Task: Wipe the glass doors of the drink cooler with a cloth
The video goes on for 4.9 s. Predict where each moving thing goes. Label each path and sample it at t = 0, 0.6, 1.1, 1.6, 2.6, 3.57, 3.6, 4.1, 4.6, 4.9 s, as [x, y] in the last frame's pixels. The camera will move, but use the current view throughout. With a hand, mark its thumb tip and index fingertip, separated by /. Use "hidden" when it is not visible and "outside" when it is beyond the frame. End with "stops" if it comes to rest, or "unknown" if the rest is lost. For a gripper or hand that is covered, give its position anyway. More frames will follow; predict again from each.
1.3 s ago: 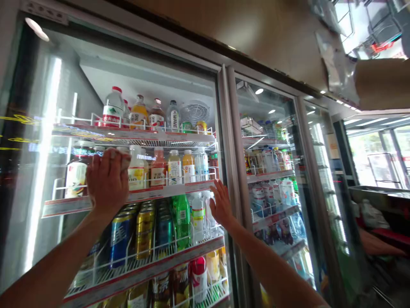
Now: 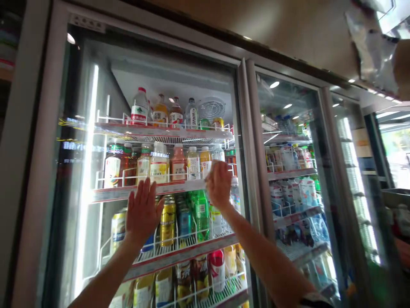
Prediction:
small pale wiping cloth: [215, 174] [186, 197] [211, 182] [232, 184] [119, 274] [113, 243] [125, 232] [176, 248] [218, 233] [243, 221]
left hand: [162, 200]/[154, 183] [156, 222]/[151, 206] [150, 238]/[147, 222] [153, 241]/[148, 225] [83, 304]/[80, 276] outside outside [152, 283]/[149, 257] [195, 253]/[195, 231] [203, 236]/[204, 217]
right hand: [209, 183]/[214, 168] [185, 206]/[176, 191] [211, 197]/[204, 185] [228, 201]/[228, 187] [128, 280]/[102, 277] [119, 284]/[95, 275] [127, 271]/[107, 259] [177, 263]/[164, 250] [219, 240]/[211, 228] [238, 226]/[238, 213]

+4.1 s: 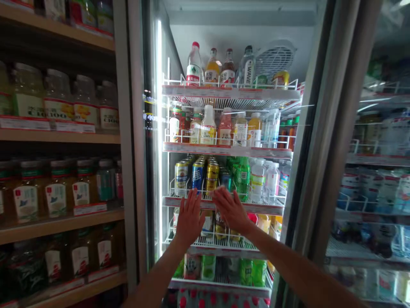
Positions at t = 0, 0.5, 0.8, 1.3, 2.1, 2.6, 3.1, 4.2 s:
small pale wiping cloth: [219, 195] [258, 196] [290, 193] [266, 166] [295, 136] [264, 119] [233, 119] [152, 166]
left hand: [202, 210]/[200, 193] [235, 203]/[238, 187] [244, 194]/[247, 178] [228, 172]/[227, 156] [209, 147]/[202, 129] [207, 147]/[202, 130] [203, 148]/[198, 130] [145, 170]/[135, 153]
right hand: [219, 206]/[211, 193] [258, 202]/[252, 190] [281, 197]/[286, 184] [263, 180]/[261, 166] [278, 144]/[287, 128] [260, 131]/[261, 114] [236, 130]/[227, 116] [160, 177]/[144, 170]

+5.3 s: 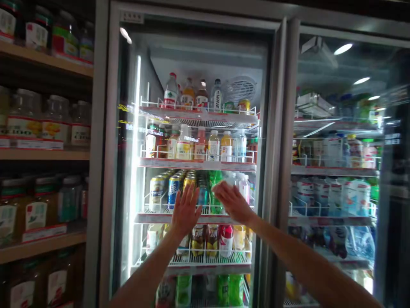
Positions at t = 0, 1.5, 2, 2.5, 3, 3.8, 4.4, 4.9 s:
small pale wiping cloth: [219, 188] [199, 187] [163, 220] [136, 194] [153, 209] [215, 189] [255, 195] [258, 174]
left hand: [200, 204]/[198, 188] [173, 210]/[172, 195] [144, 219]/[141, 204] [117, 233]/[110, 216] [121, 237]/[117, 219] [190, 217]/[191, 201] [210, 209]/[212, 193] [202, 192]/[203, 177]
right hand: [224, 201]/[213, 191] [202, 206]/[192, 194] [169, 228]/[156, 219] [140, 217]/[126, 205] [158, 233]/[145, 222] [215, 208]/[208, 196] [247, 205]/[250, 191] [245, 186]/[252, 173]

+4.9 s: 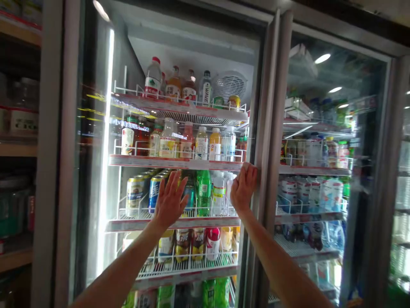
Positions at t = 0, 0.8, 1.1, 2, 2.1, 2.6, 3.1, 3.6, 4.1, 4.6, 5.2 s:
small pale wiping cloth: [247, 174] [214, 164] [201, 162] [205, 138] [186, 143] [217, 126] [183, 115] [96, 121] [83, 201] [141, 176] [167, 162]
left hand: [187, 194]/[188, 178] [156, 186]/[152, 169] [144, 187]/[139, 170] [125, 163]/[114, 144] [131, 159]/[120, 139] [130, 150]/[121, 130] [103, 144]/[97, 128] [79, 154]/[72, 136] [72, 180]/[71, 158] [126, 197]/[128, 178] [174, 171]/[171, 156]
right hand: [234, 186]/[241, 173] [202, 179]/[205, 163] [187, 179]/[188, 162] [198, 149]/[201, 132] [189, 154]/[184, 138] [205, 136]/[207, 121] [170, 129]/[171, 112] [102, 137]/[86, 121] [102, 205]/[72, 205] [142, 201]/[131, 188] [231, 172]/[232, 156]

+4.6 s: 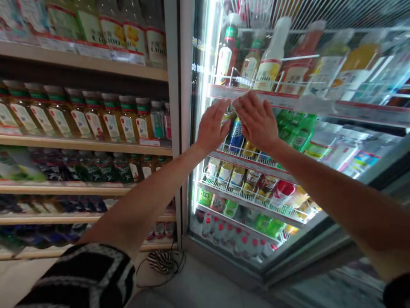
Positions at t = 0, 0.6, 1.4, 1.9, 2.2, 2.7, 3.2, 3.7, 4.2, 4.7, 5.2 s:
small pale wiping cloth: [242, 104] [279, 86] [251, 108] [232, 117] [255, 133] [226, 118] [277, 115] [293, 115] [246, 90] [232, 73] [248, 51]
left hand: [231, 121]/[232, 102] [285, 102]/[288, 77] [254, 120]/[254, 99] [244, 132]/[244, 113] [255, 143]/[260, 127] [237, 130]/[227, 116] [272, 127]/[278, 105] [281, 125]/[289, 102] [252, 104]/[245, 82] [248, 87]/[236, 65] [255, 66]/[250, 34]
right hand: [239, 131]/[230, 116] [397, 115]/outside [389, 123]/outside [381, 130]/outside [368, 140]/outside [371, 141]/[409, 117] [368, 142]/[404, 119] [370, 142]/[403, 120] [369, 143]/[401, 120] [370, 145]/[400, 122] [374, 96]/[400, 65]

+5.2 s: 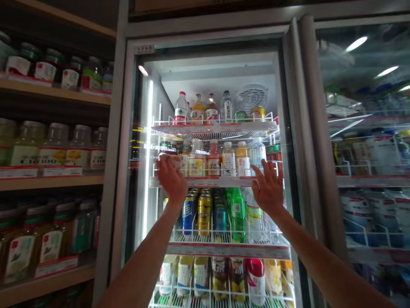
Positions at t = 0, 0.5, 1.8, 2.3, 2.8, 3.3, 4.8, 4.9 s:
small pale wiping cloth: [172, 163] [197, 146] [208, 152] [211, 180] [192, 192] [163, 207] [190, 233] [160, 228]
left hand: [180, 170]/[171, 156] [199, 152]/[196, 139] [208, 162]/[209, 147] [200, 188]/[205, 174] [193, 201]/[194, 186] [181, 213]/[172, 200] [190, 245]/[191, 228] [175, 237]/[166, 222]
right hand: [252, 179]/[251, 165] [254, 180]/[252, 167] [258, 167]/[256, 156] [259, 168]/[256, 157] [258, 172]/[257, 159] [259, 191]/[255, 178] [250, 227]/[242, 214] [250, 227]/[243, 214]

